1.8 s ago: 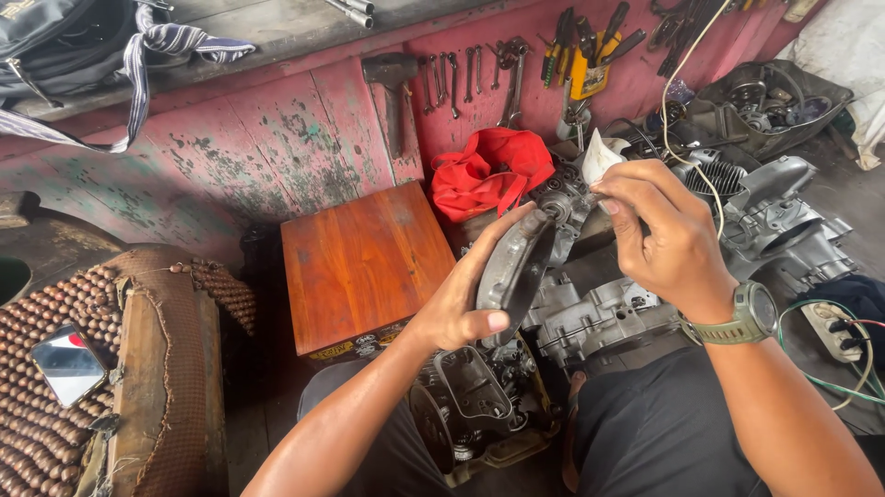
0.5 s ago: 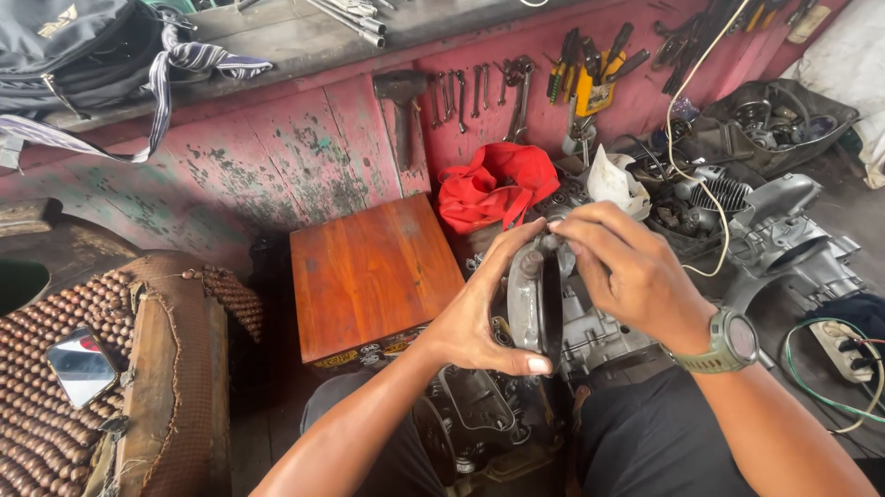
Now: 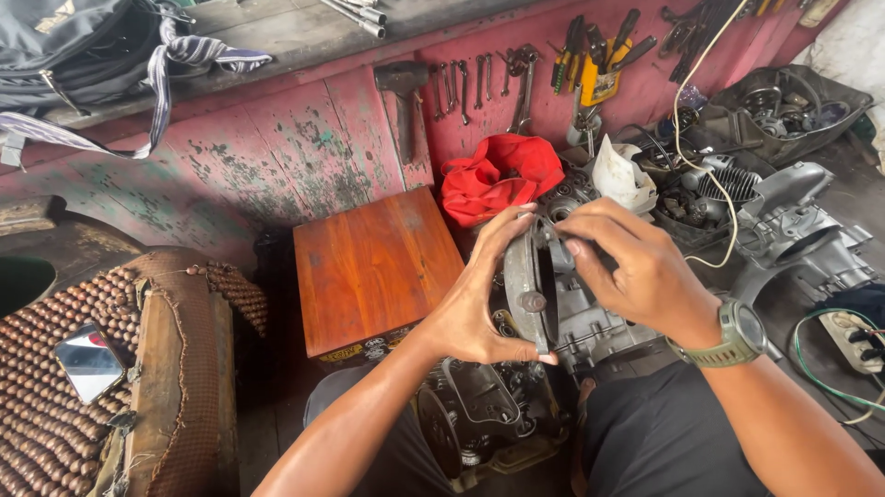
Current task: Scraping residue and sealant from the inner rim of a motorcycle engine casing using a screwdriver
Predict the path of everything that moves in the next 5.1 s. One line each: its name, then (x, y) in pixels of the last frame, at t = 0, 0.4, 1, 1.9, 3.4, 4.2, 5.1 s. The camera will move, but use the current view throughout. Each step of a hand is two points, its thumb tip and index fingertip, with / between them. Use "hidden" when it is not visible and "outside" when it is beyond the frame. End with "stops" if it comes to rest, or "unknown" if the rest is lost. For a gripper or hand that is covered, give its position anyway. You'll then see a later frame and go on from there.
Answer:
round gray metal engine cover: (531, 286) (529, 285) (525, 282) (532, 284) (533, 290) (505, 277) (486, 252)
small blue-handled screwdriver: (564, 235) (564, 237) hidden hidden (572, 231) (595, 220) (597, 205)
left hand: (555, 366)/(529, 216) (546, 367)/(527, 212) (539, 363)/(532, 220) (526, 343)/(535, 227) (528, 365)/(535, 225) (447, 298)/(493, 226) (413, 221)/(489, 206)
right hand: (573, 242)/(558, 230) (576, 244)/(558, 229) (583, 246)/(563, 237) (583, 247)/(585, 243) (590, 234)/(577, 225) (606, 224)/(598, 214) (596, 233)/(577, 234)

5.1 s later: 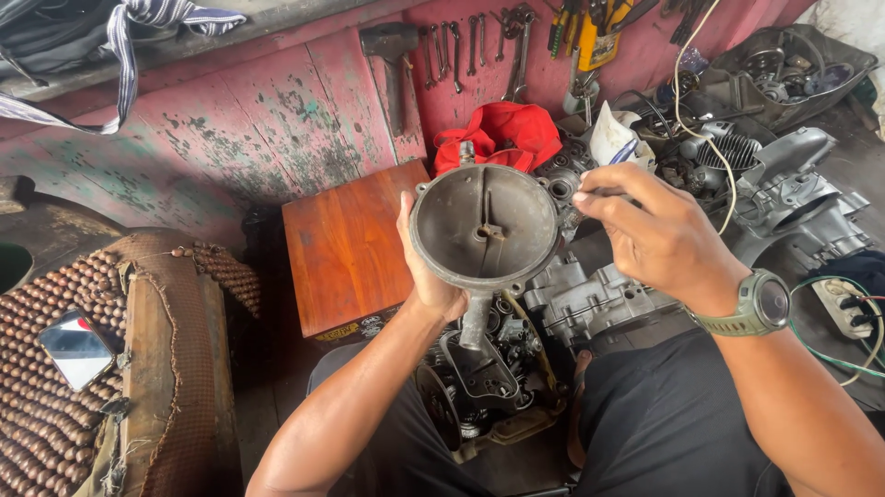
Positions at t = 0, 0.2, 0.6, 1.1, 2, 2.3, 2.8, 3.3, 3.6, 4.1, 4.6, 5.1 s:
round gray metal engine cover: (484, 228) (484, 224) (474, 217) (476, 221) (468, 214) (466, 212) (465, 210) (461, 208) (461, 213) (470, 214) (484, 224) (482, 228)
small blue-handled screwdriver: (603, 175) (597, 180) (606, 174) (600, 193) (550, 233) (545, 232) (540, 230) (547, 227) (545, 232) (561, 240) (558, 243) (557, 254)
left hand: (406, 196)/(487, 178) (401, 191)/(475, 179) (393, 188)/(473, 178) (398, 192)/(467, 180) (403, 205)/(477, 200) (400, 201)/(478, 195) (394, 193)/(478, 188) (395, 196)/(475, 192) (393, 198)/(473, 187) (405, 190)/(478, 181) (426, 190)/(503, 192) (425, 196)/(487, 190)
right hand: (601, 205)/(581, 207) (587, 223)/(574, 232) (583, 215)/(569, 226) (573, 236)/(569, 233) (561, 239)/(548, 234) (559, 240)/(546, 237) (555, 237)/(543, 233) (560, 232)/(553, 227) (559, 236)/(545, 234) (557, 248)/(543, 262) (553, 247)/(545, 263) (547, 260)/(519, 265)

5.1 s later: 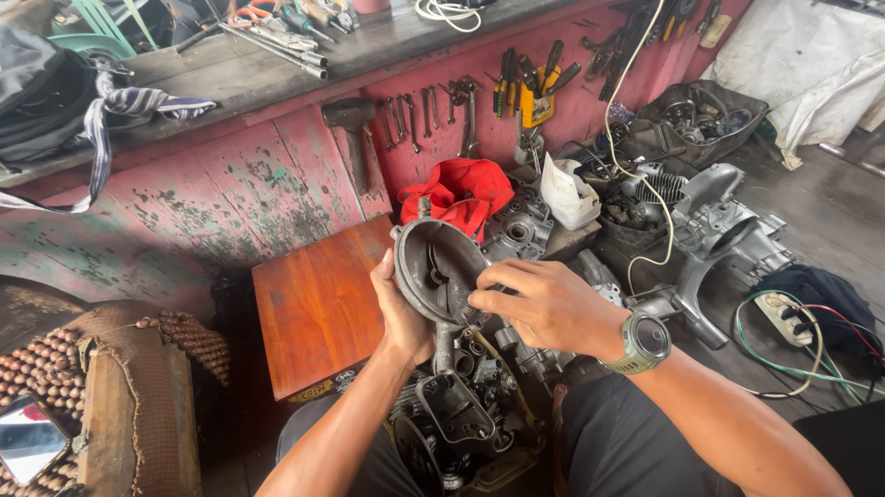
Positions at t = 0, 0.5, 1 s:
round gray metal engine cover: (440, 273) (456, 280) (469, 291)
small blue-handled screwdriver: (503, 290) (499, 299) (527, 263)
left hand: (384, 248)/(442, 238) (419, 252)/(478, 257) (468, 258)/(509, 276)
right hand: (495, 296)/(470, 303) (481, 315)/(455, 314) (500, 284)/(471, 285)

